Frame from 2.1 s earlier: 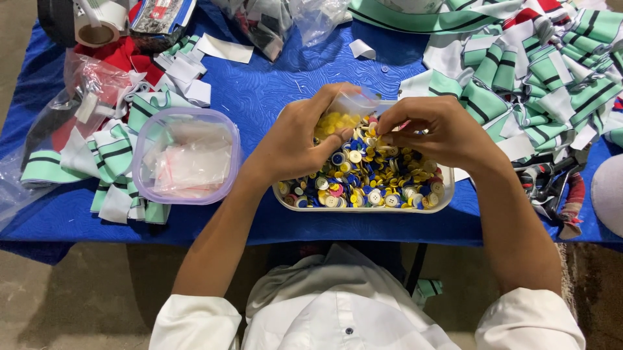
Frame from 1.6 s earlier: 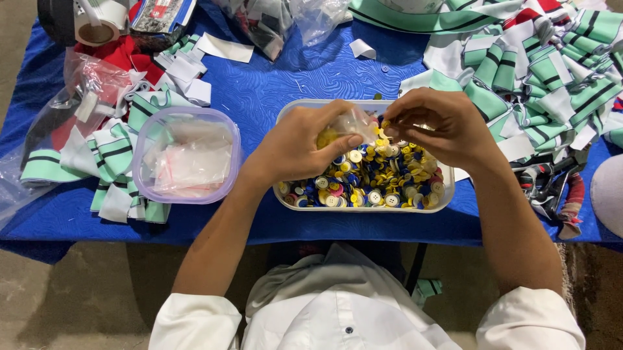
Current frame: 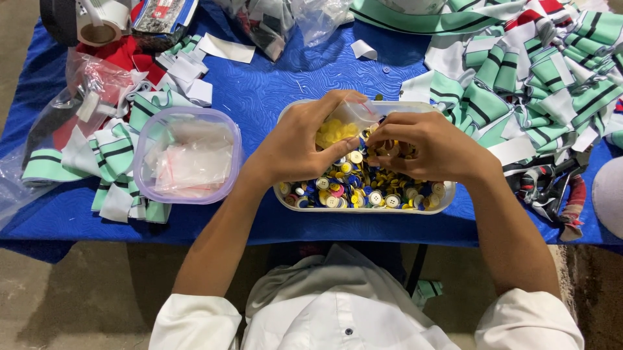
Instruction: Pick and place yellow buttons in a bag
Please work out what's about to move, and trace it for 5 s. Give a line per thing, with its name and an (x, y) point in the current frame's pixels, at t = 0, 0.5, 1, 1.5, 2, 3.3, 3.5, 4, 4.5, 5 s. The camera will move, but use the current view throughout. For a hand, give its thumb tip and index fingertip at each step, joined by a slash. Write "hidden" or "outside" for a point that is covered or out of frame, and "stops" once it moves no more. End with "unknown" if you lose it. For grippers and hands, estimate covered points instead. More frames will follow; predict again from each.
small clear zip bag of yellow buttons: (343, 123) (344, 124) (347, 119) (348, 111) (345, 117) (348, 113) (349, 112) (347, 105) (338, 119) (346, 125)
left hand: (356, 143)/(367, 96) (356, 141)/(367, 97) (351, 140)/(367, 92) (350, 134)/(358, 90) (357, 138)/(363, 92) (349, 139)/(363, 86) (352, 140)/(357, 87) (353, 132)/(357, 74) (355, 136)/(358, 83) (354, 142)/(366, 106)
right hand: (373, 165)/(366, 147) (379, 161)/(371, 150) (387, 132)/(377, 124) (379, 139)/(368, 128) (381, 144)/(374, 132) (377, 166)/(368, 148) (384, 163)/(366, 147) (393, 132)/(377, 121) (399, 122)/(380, 116) (395, 137)/(381, 133)

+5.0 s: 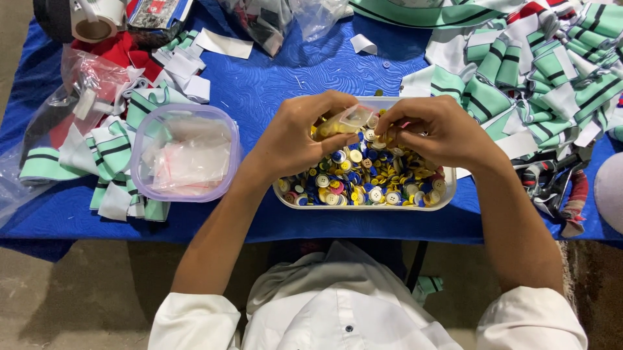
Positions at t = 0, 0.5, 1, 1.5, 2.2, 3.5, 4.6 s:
small clear zip bag of yellow buttons: (346, 121) (340, 115) (337, 119) (344, 133) (343, 122) (343, 117) (345, 127)
left hand: (354, 138)/(365, 101) (355, 135)/(360, 89) (355, 137)/(355, 107) (363, 149)/(363, 129) (363, 138)/(357, 117) (354, 137)/(357, 102) (360, 142)/(364, 106)
right hand: (395, 133)/(381, 128) (389, 130)/(375, 118) (388, 136)/(378, 132) (383, 140)/(378, 128) (402, 125)/(393, 115) (396, 125)/(383, 115) (388, 135)/(379, 131)

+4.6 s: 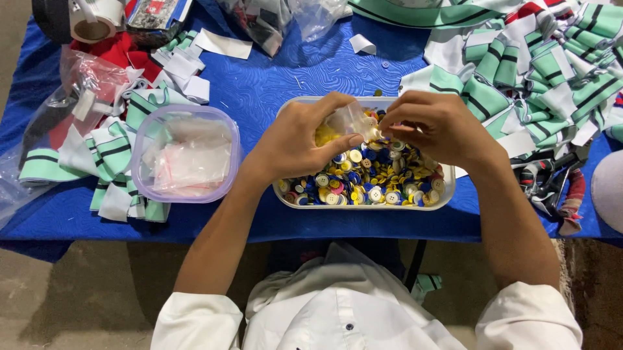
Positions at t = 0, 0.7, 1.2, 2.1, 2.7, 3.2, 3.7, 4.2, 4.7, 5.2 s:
small clear zip bag of yellow buttons: (343, 124) (344, 134) (346, 112) (344, 103) stops
left hand: (358, 140)/(362, 104) (363, 156)/(369, 116) (351, 142)/(361, 77) (351, 125)/(359, 74) (350, 129)/(359, 77) (349, 129)/(358, 79) (347, 129)/(359, 81) (348, 127)/(360, 76) stops
right hand: (386, 132)/(377, 128) (383, 125)/(369, 124) (366, 158)/(355, 140) (390, 123)/(371, 117) (379, 136)/(367, 127) (379, 136)/(371, 132) (375, 139)/(371, 137) (383, 136)/(366, 126) (385, 138)/(374, 122) (385, 132)/(376, 124)

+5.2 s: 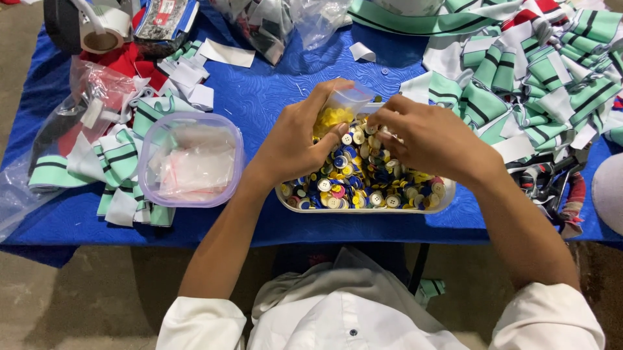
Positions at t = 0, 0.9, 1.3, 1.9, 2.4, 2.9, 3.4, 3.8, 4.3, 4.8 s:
small clear zip bag of yellow buttons: (341, 110) (340, 112) (341, 113) (343, 128) (344, 139) (331, 118) stops
yellow button: hidden hidden hidden (382, 126) (367, 128) hidden hidden hidden hidden hidden
left hand: (345, 130)/(354, 82) (346, 131)/(352, 85) (346, 132)/(354, 87) (355, 143)/(359, 105) (358, 155)/(366, 127) (350, 125)/(355, 102) stops
right hand: (383, 137)/(375, 129) (377, 156)/(373, 145) (381, 143)/(379, 135) (388, 127)/(376, 118) (373, 139)/(363, 128) (363, 157)/(354, 153) (353, 178)/(349, 170) (348, 177)/(344, 172) (360, 167)/(361, 159) (365, 150)/(361, 139)

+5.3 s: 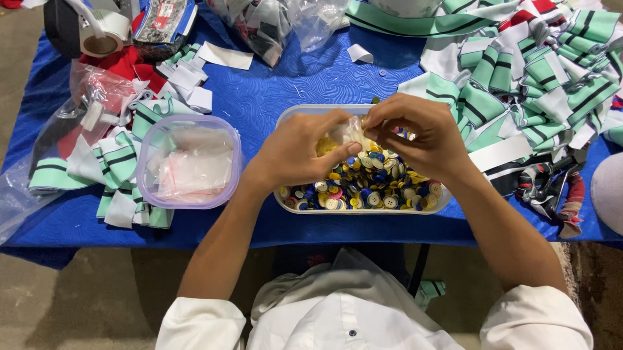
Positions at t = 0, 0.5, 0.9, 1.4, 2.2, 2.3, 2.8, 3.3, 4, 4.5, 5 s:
small clear zip bag of yellow buttons: (341, 136) (340, 134) (344, 130) (334, 111) (330, 100) (332, 103) (334, 106) (335, 105) (335, 103) (334, 103) (334, 109)
left hand: (358, 147)/(357, 127) (357, 152)/(363, 117) (353, 151)/(357, 121) (348, 134)/(342, 106) (342, 126)/(337, 93) (337, 121)/(341, 93) (343, 124)/(339, 102) (346, 125)/(339, 109) (347, 121)/(337, 113) (346, 120)/(338, 111) (345, 130)/(339, 105)
right hand: (370, 132)/(365, 123) (372, 126)/(368, 120) (368, 128)/(366, 124) (376, 118)/(381, 82) (351, 187)/(329, 165) (349, 185)/(332, 168) (360, 159)/(348, 148) (370, 134)/(354, 125) (372, 144)/(351, 127) (353, 167)/(342, 159) (352, 164)/(346, 161)

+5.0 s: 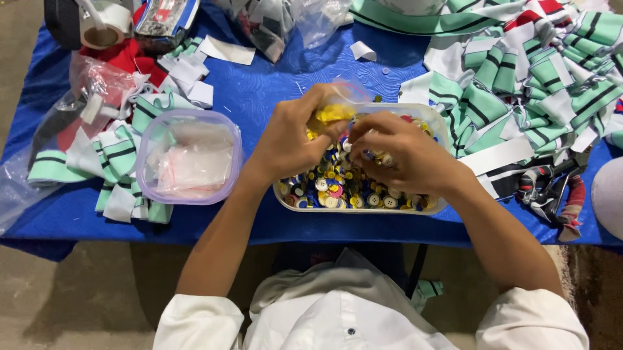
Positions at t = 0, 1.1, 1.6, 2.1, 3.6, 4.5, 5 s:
small clear zip bag of yellow buttons: (338, 106) (339, 117) (340, 117) (341, 117) (344, 134) (345, 135) (343, 130)
left hand: (349, 128)/(343, 103) (356, 125)/(353, 107) (355, 124)/(353, 107) (357, 125)/(356, 105) (359, 144)/(364, 124) (361, 146)/(371, 125) (358, 148)/(368, 112)
right hand: (355, 163)/(349, 159) (355, 192)/(338, 182) (370, 153)/(353, 147) (375, 137)/(363, 130) (375, 124)/(370, 115) (377, 125)/(374, 119) (375, 133)/(374, 121)

